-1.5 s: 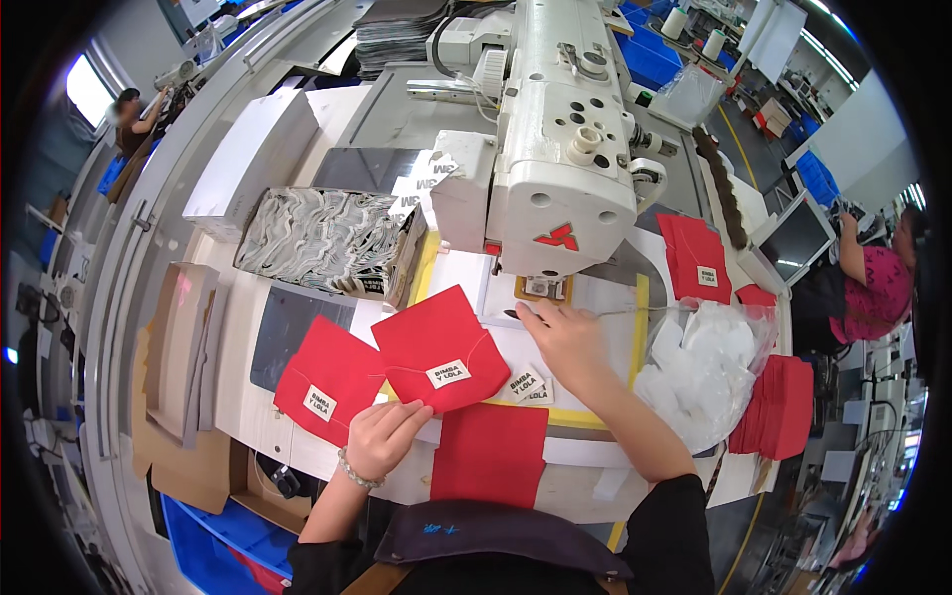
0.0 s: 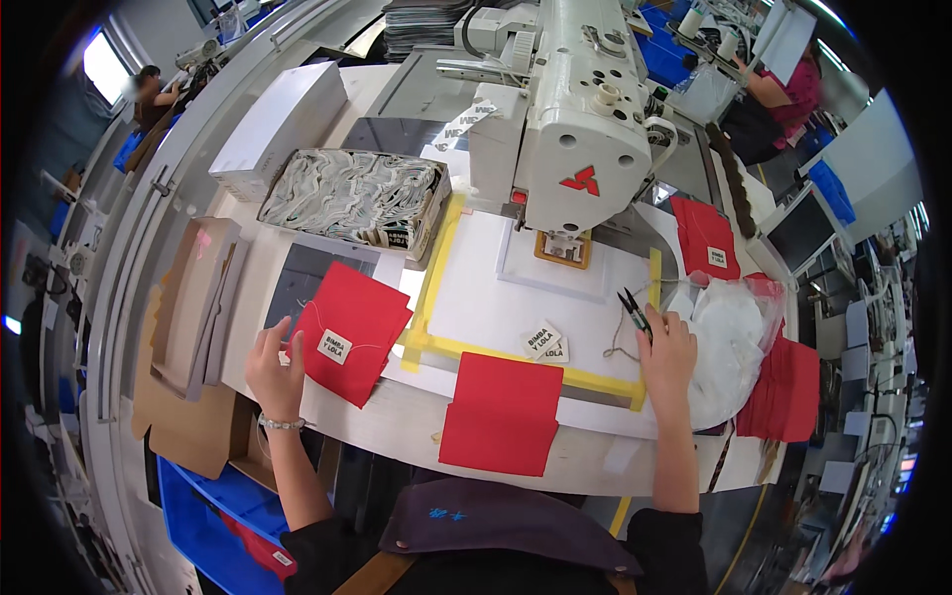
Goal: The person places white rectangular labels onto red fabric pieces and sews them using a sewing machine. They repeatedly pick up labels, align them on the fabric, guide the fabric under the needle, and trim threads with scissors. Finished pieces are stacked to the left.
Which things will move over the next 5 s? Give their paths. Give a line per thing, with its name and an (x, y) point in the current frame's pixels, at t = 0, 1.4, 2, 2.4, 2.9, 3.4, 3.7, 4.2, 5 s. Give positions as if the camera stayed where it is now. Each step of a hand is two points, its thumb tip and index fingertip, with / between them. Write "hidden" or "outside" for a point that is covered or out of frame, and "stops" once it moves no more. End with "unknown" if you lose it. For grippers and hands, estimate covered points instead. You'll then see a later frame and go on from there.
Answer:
white BIMBA Y LOLA label: (541, 341) (562, 336) (552, 332) (556, 333) (555, 333) (562, 334) (560, 333) stops
translucent white backing patch: hidden (602, 380) (595, 380) (595, 380) (595, 380) (595, 380) (586, 388) (592, 377) (566, 290)
left hand: (298, 336)/(287, 321) (535, 352)/(556, 340) (530, 351)/(549, 341) (530, 353)/(549, 344) (532, 356)/(552, 342) (536, 360)/(548, 336) (537, 359)/(549, 337) (537, 351)/(555, 329) (542, 296)/(546, 293)
right hand: (640, 335)/(649, 308) (598, 393)/(600, 373) (688, 462)/(695, 461) (781, 580)/outside (784, 577)/outside (610, 408)/(623, 387) (587, 401)/(589, 392) (598, 381)/(603, 376) (583, 299)/(585, 295)

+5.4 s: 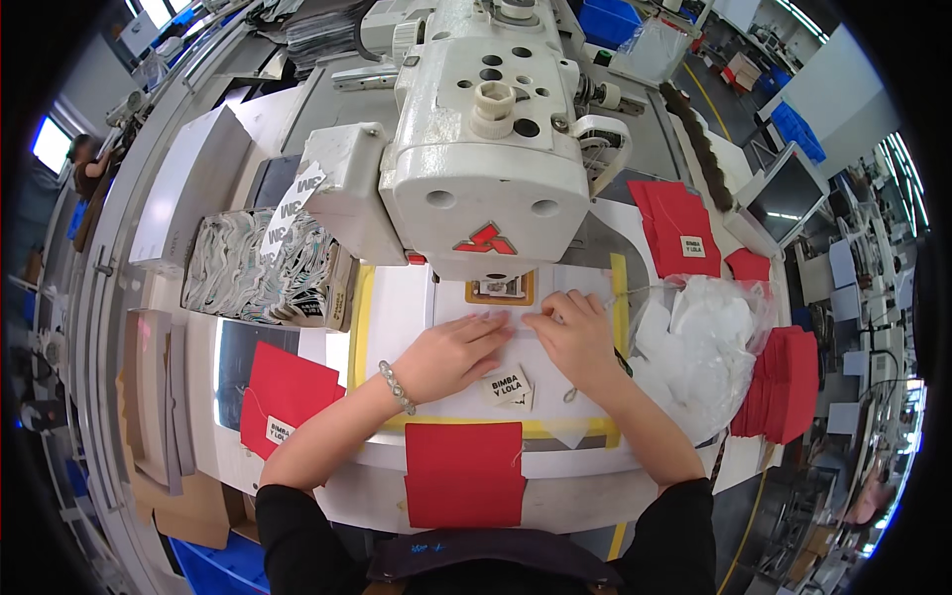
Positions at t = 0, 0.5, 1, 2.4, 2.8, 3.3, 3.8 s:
white BIMBA Y LOLA label: (506, 387) (506, 387) (506, 387) (506, 394) (523, 393) (537, 393) (539, 394)
small stack of white printed labels: (516, 397) (516, 397) (516, 397) (511, 399) (526, 397) (539, 397) (544, 403)
translucent white backing patch: (516, 320) (506, 316) (501, 293) stops
left hand: (493, 365)/(508, 336) (497, 378)/(494, 316) (524, 365)/(518, 301) (480, 398)/(487, 385) (495, 446)/(495, 440) (482, 454)/(488, 446) (465, 469)/(475, 458)
right hand: (537, 332)/(532, 321) (527, 340)/(521, 306) (524, 337)/(522, 307) (520, 421)/(506, 402) (533, 410)/(525, 398) (547, 412)/(541, 400) (513, 472)/(514, 460)

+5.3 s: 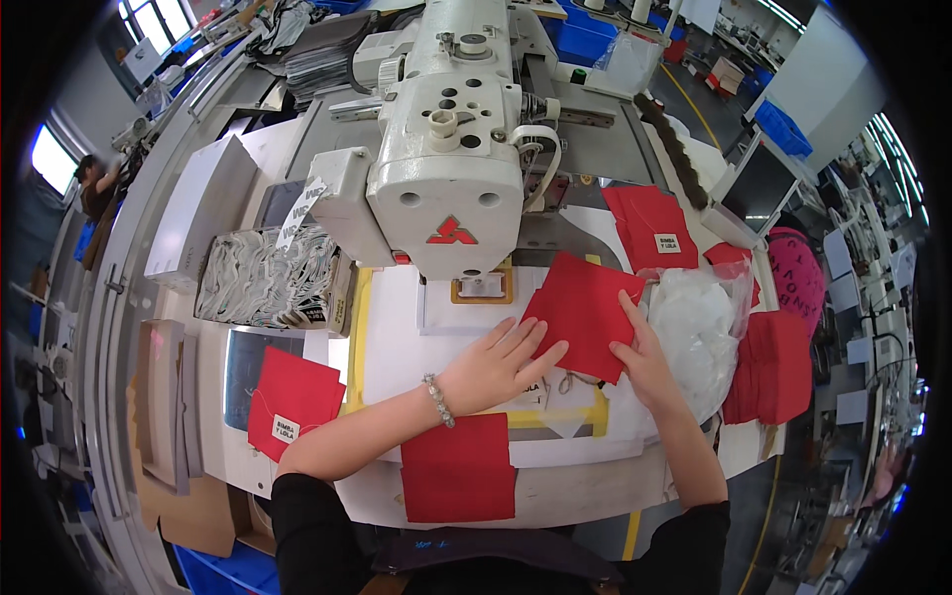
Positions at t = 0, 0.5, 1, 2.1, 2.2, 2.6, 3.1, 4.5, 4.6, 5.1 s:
red fabric piece: (582, 315) (576, 315) (550, 301) (477, 297) stops
left hand: (531, 373)/(561, 345) (522, 362)/(532, 346) (495, 349)/(507, 333) (433, 340)/(430, 321) (431, 339)/(426, 321) (432, 340)/(427, 326) (430, 341)/(423, 333) (428, 353)/(436, 329) (426, 353)/(437, 329) (430, 365)/(437, 345)
right hand: (613, 347)/(620, 292) (604, 347)/(616, 289) (588, 331)/(599, 268) (528, 329)/(512, 316) (529, 329)/(511, 315) (536, 326)/(514, 314) (561, 322)/(536, 309) (531, 365)/(528, 330) (531, 364)/(529, 330) (539, 397)/(536, 366)

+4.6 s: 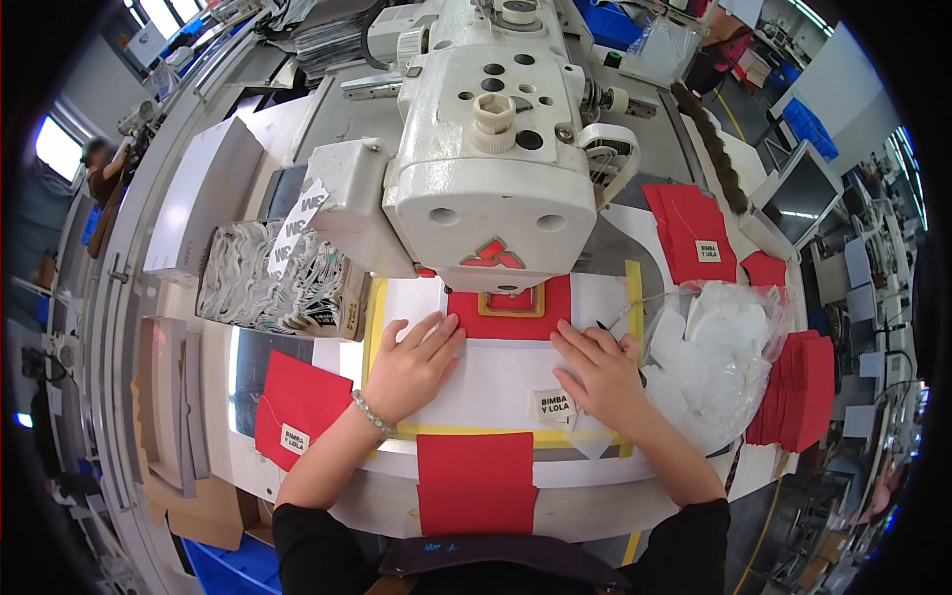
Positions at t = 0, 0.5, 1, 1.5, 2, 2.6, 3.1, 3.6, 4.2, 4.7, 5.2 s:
white BIMBA Y LOLA label: (553, 403) (553, 403) (556, 403) (548, 362) (508, 304) stops
left hand: (447, 358)/(459, 334) (451, 374)/(461, 354) (532, 423)/(542, 407) (522, 369)/(528, 362) (477, 328)/(495, 314) (495, 346)/(507, 313) (507, 354)/(509, 307) (514, 356)/(508, 304) (478, 346)/(470, 290) (480, 336)/(472, 284) (477, 340)/(474, 296)
right hand: (559, 375)/(560, 339) (566, 411)/(566, 378) (570, 418)/(566, 395) (561, 366)/(564, 349) (528, 320)/(520, 310) (527, 313)/(522, 301) (531, 316)/(529, 299) (539, 332)/(532, 306) (525, 331)/(510, 305) (521, 328)/(506, 304) (530, 328)/(511, 306)

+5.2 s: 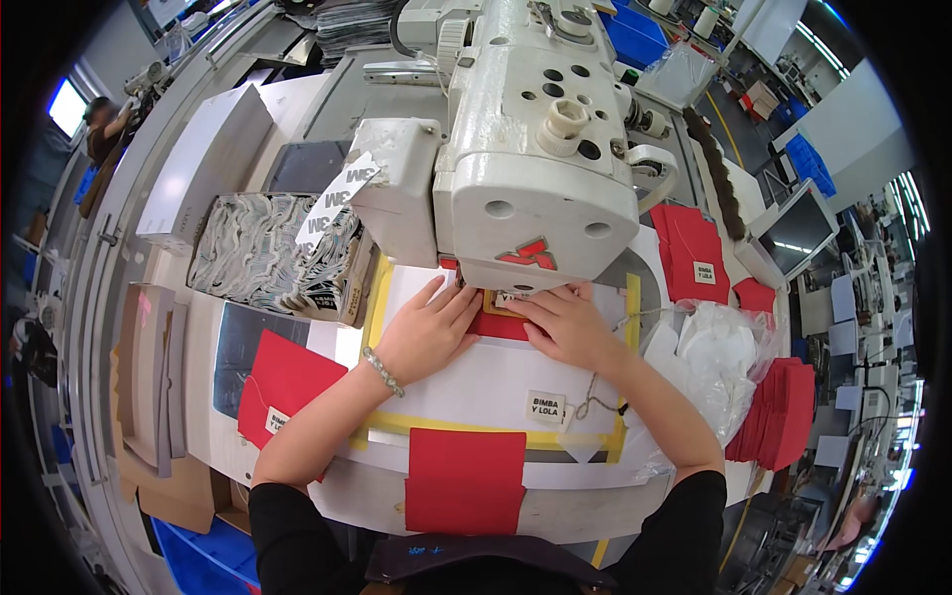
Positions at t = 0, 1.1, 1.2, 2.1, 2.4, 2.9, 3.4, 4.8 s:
left hand: (476, 338)/(478, 293) (473, 322)/(479, 289) (473, 321)/(478, 290) (465, 318)/(470, 298) (460, 314)/(472, 296) (445, 297)/(444, 287) (450, 299)/(449, 289) (461, 317)/(484, 304)
right hand: (529, 330)/(513, 307) (529, 325)/(513, 308) (527, 323)/(510, 308) (540, 330)/(516, 311) (538, 330)/(516, 310) (541, 310)/(517, 288) (553, 327)/(532, 298) (529, 333)/(515, 320)

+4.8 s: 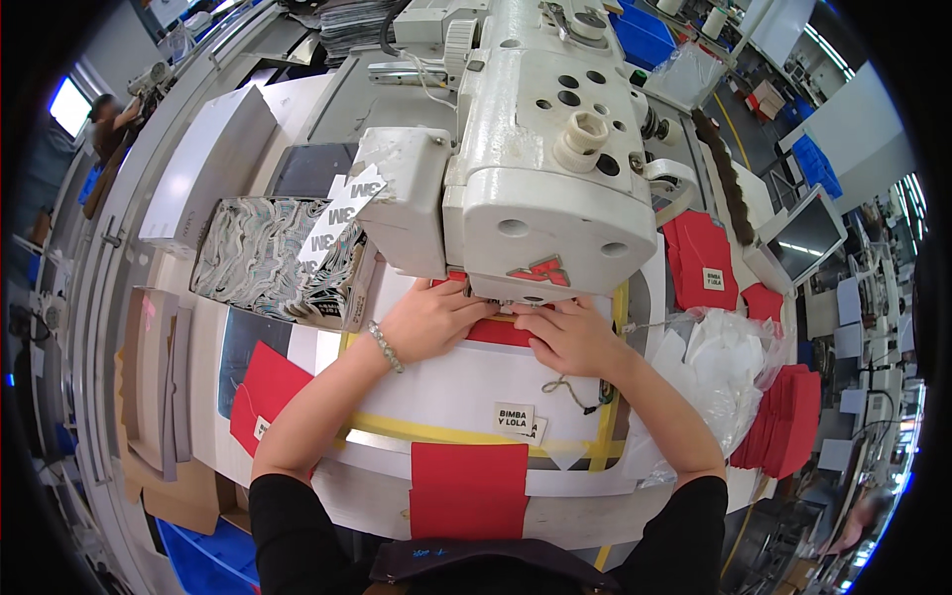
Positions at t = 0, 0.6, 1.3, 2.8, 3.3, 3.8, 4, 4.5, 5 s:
left hand: (468, 323)/(491, 310) (468, 322)/(505, 305) (469, 319)/(477, 307) (458, 320)/(488, 308) (454, 302)/(473, 289) (446, 308)/(468, 293) (439, 311)/(458, 292) (450, 336)/(464, 315) (458, 333)/(468, 321)
right hand: (536, 339)/(523, 326) (534, 339)/(523, 326) (539, 343)/(524, 334) (532, 345)/(520, 334) (550, 320)/(541, 314) (547, 325)/(539, 319) (551, 328)/(543, 320) (567, 343)/(569, 336) (558, 348)/(567, 337)

